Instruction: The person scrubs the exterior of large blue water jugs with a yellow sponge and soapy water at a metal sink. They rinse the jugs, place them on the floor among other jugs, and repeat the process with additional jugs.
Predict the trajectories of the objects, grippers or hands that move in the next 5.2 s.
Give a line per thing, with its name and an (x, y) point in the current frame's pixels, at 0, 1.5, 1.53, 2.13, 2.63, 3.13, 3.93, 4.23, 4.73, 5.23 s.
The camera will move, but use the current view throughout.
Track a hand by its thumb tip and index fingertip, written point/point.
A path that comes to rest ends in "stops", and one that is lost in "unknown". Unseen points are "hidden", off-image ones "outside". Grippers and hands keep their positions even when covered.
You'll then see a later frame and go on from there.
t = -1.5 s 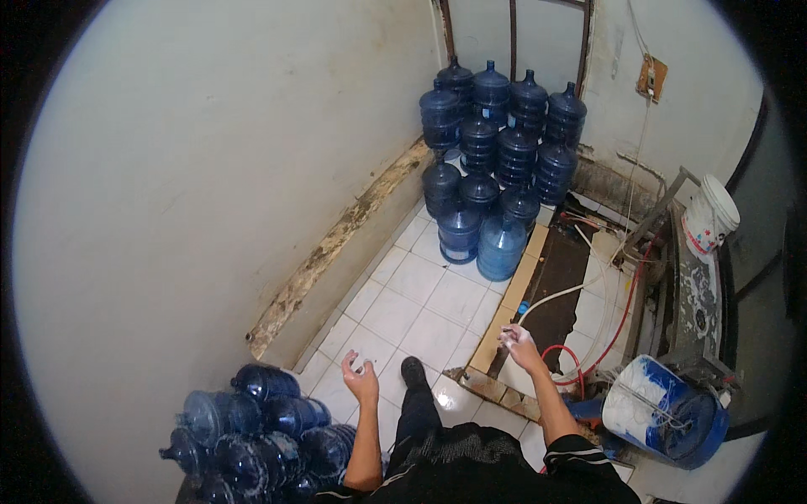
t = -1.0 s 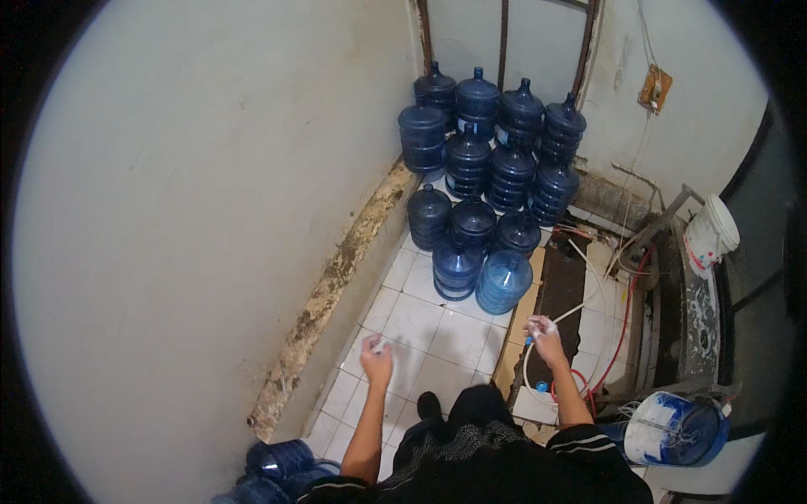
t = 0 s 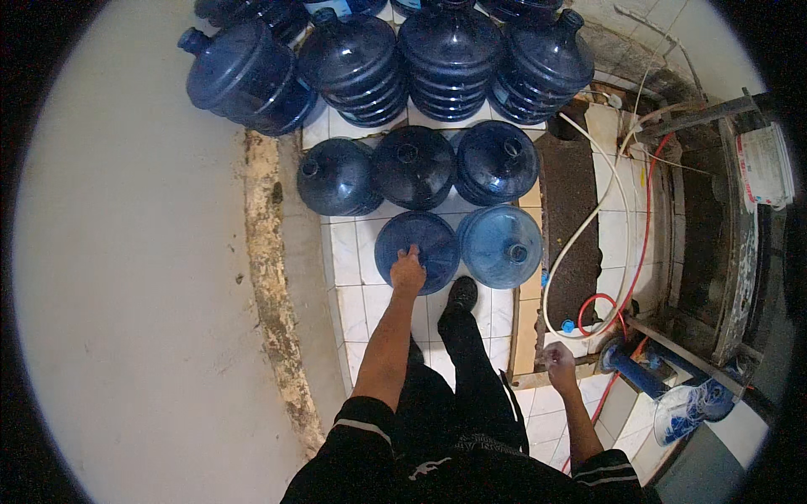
large blue water jug: (417, 251) (676, 402) (680, 402) (765, 325) hidden (789, 270) hidden hidden hidden hidden
yellow sponge: hidden hidden hidden hidden hidden hidden (737, 167) (735, 176) (732, 188) (734, 186)
white plastic bucket: (764, 166) (764, 166) (764, 166) (764, 166) (764, 166) (764, 166) (771, 180) stops
left hand: (426, 270)/(415, 247) (715, 466)/(724, 461) (719, 464)/(728, 459) unknown
right hand: (544, 355)/(545, 353) (644, 426)/(643, 411) (648, 425)/(650, 410) (727, 372)/(722, 363) (778, 324)/(769, 320) (780, 309)/(774, 313) (733, 163)/(730, 165) (721, 193)/(718, 197) (729, 195)/(725, 197) (720, 180)/(717, 184)

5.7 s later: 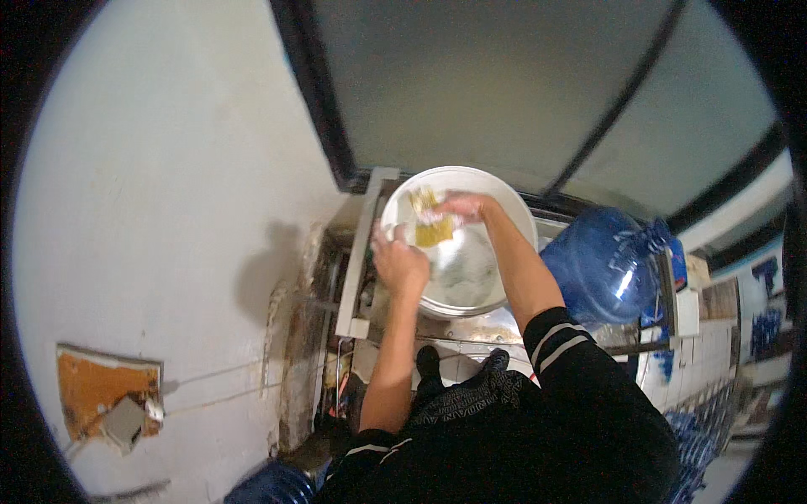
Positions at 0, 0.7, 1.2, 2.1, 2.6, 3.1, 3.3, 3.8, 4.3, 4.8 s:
large blue water jug: (601, 267) (603, 280) (603, 282) (592, 271) (596, 279) (588, 278) (587, 274) (578, 276) (567, 270) (571, 271)
yellow sponge: (430, 220) (689, 244) (649, 249) (623, 270) (582, 229) (651, 249) (648, 246) (641, 239) (636, 233) (600, 254)
left hand: (412, 248)/(400, 227) (653, 245)/(640, 216) (643, 234)/(635, 225) (637, 242)/(625, 226) (651, 253)/(634, 226) (651, 253)/(643, 233) (649, 248)/(644, 218) (635, 239)/(632, 204) (620, 249)/(619, 230) (622, 240)/(609, 214)
right hand: (426, 216)/(422, 218) (701, 236)/(680, 220) (630, 249)/(641, 232) (598, 294)/(601, 273) (564, 251)/(568, 232) (643, 242)/(640, 234) (608, 214)/(597, 204) (635, 233)/(628, 236) (635, 237)/(622, 225) (604, 262)/(591, 257)

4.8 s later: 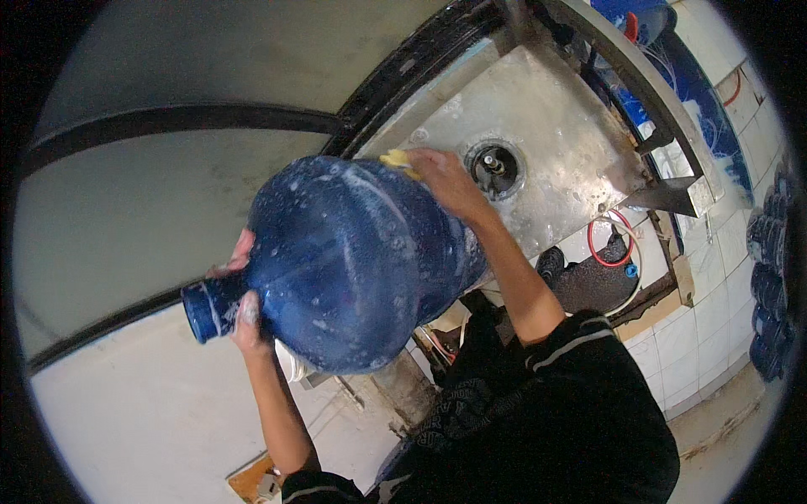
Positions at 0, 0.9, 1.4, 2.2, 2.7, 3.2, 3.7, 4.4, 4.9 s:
large blue water jug: (353, 262) (357, 271) (354, 269) (428, 180) (452, 138) (452, 138) (452, 138) (409, 184) (389, 195)
yellow sponge: (400, 161) (461, 188) (454, 183) (443, 309) (249, 308) (249, 292) (249, 278) (557, 92) (245, 176)
white plastic bucket: (295, 363) (295, 363) (295, 363) (295, 363) (278, 320) (282, 317) (284, 308) (266, 339) (266, 339)
left hand: (252, 295)/(240, 253) (239, 314)/(225, 274) (243, 305)/(231, 260) (280, 270)/(270, 238) (264, 334)/(241, 331) (280, 342)/(256, 334) (275, 333)/(254, 325) (283, 269)/(258, 231) (208, 247)/(210, 247)
right hand: (419, 162)/(409, 163) (470, 199)/(463, 181) (466, 198)/(454, 182) (432, 323)/(449, 301) (257, 318)/(246, 302) (361, 249)/(365, 253) (224, 260)/(236, 266) (634, 61)/(562, 24) (294, 213)/(263, 171)

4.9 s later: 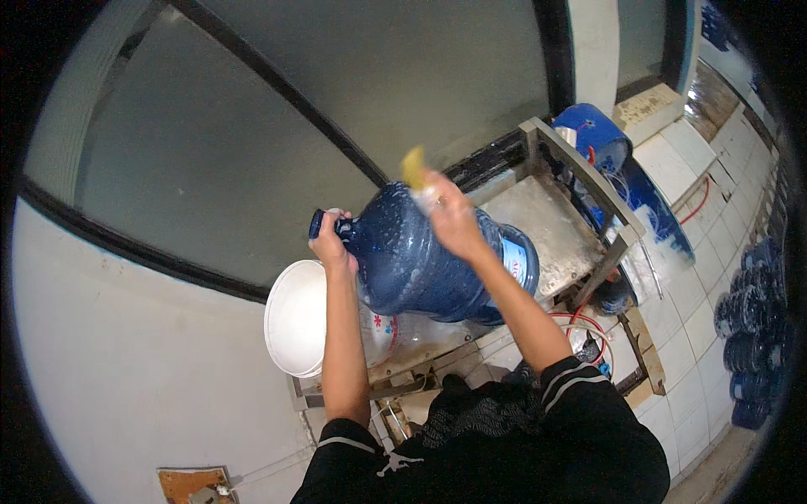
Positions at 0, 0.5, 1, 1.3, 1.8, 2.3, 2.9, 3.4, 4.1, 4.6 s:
large blue water jug: (431, 257) (429, 248) (424, 252) (428, 257) (419, 261) (419, 269) (424, 276) (424, 272) (434, 273) (447, 269)
yellow sponge: (415, 171) (413, 175) (466, 219) (452, 189) (492, 197) (528, 244) (545, 267) (522, 249) (480, 218) (398, 189)
left hand: (335, 210)/(335, 212) (338, 212)/(332, 210) (331, 222)/(326, 220) (333, 225)/(329, 224) (320, 239)/(318, 237) (312, 248)/(312, 247) (328, 243)/(340, 244) (323, 239)/(331, 244) (320, 231)/(323, 232) (335, 235)/(336, 234)
right hand: (429, 200)/(425, 173) (427, 192)/(418, 179) (466, 247)/(467, 221) (467, 191)/(461, 190) (504, 205)/(504, 202) (532, 256)/(525, 249) (551, 290)/(538, 276) (518, 294)/(506, 291) (480, 246)/(481, 223) (419, 195)/(406, 184)

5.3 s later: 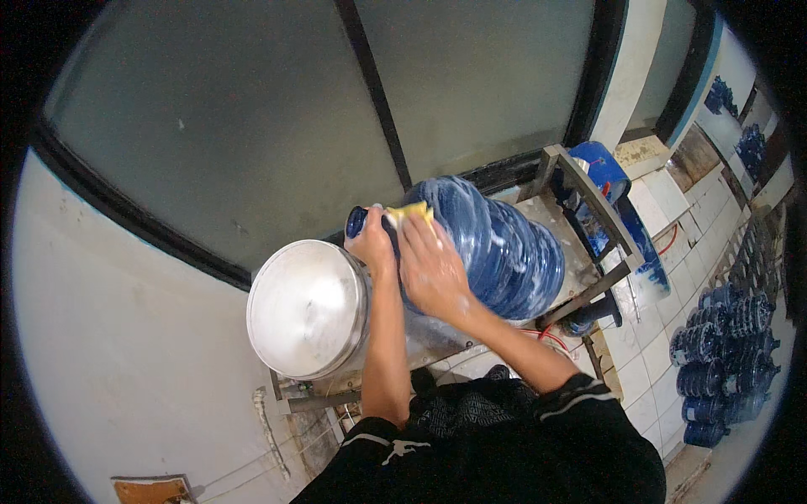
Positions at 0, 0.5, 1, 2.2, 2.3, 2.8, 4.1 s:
large blue water jug: (477, 252) (459, 253) (464, 260) (438, 273) (439, 273) (440, 289) (467, 262)
yellow sponge: (412, 214) (456, 182) (508, 206) (529, 234) (534, 242) (553, 274) (426, 188)
left hand: (374, 210)/(374, 211) (365, 222)/(361, 221) (352, 229)/(355, 228) (305, 251)/(308, 247) (308, 245)/(317, 241) (319, 231)/(324, 231) (357, 234)/(360, 233)
right hand: (404, 262)/(404, 229) (469, 189)/(471, 187) (510, 215)/(519, 211) (538, 232)/(524, 224) (511, 239)/(497, 238) (551, 277)/(545, 274) (426, 201)/(431, 204)

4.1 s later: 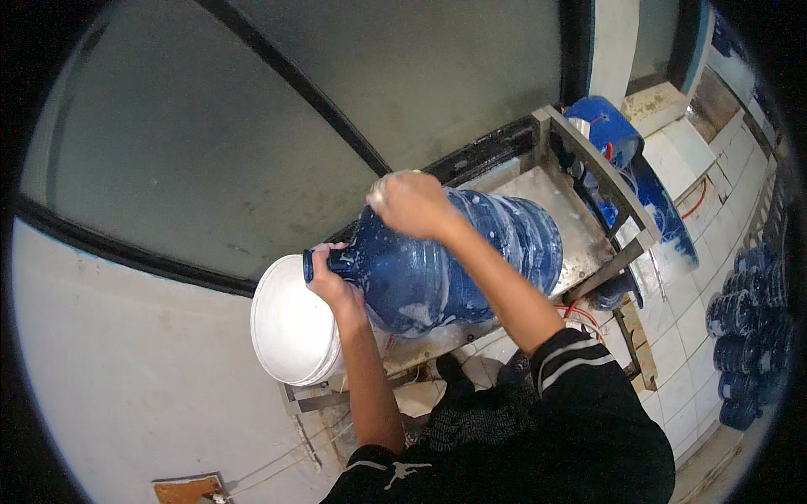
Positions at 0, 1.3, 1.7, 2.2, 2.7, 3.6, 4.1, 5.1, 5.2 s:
large blue water jug: (444, 261) (430, 249) (431, 254) (441, 288) (433, 290) (414, 285) (413, 289) (387, 284) (380, 284)
yellow sponge: (381, 192) (481, 245) (528, 209) (542, 245) (540, 256) (486, 235) (365, 229) hidden hidden
left hand: (324, 247)/(327, 246) (311, 245)/(316, 247) (298, 257)/(305, 257) (292, 270)/(302, 267) (287, 266)/(294, 264) (423, 208)/(407, 204) (429, 234)/(420, 214) (425, 235)/(392, 191) (424, 233)/(380, 183)
right hand: (380, 206)/(392, 206) (481, 247)/(492, 225) (536, 218)/(540, 211) (540, 252)/(522, 248) (550, 260)/(539, 249) (501, 247)/(500, 217) (359, 257)/(363, 244) (394, 209)/(388, 198) (416, 192)/(409, 182)

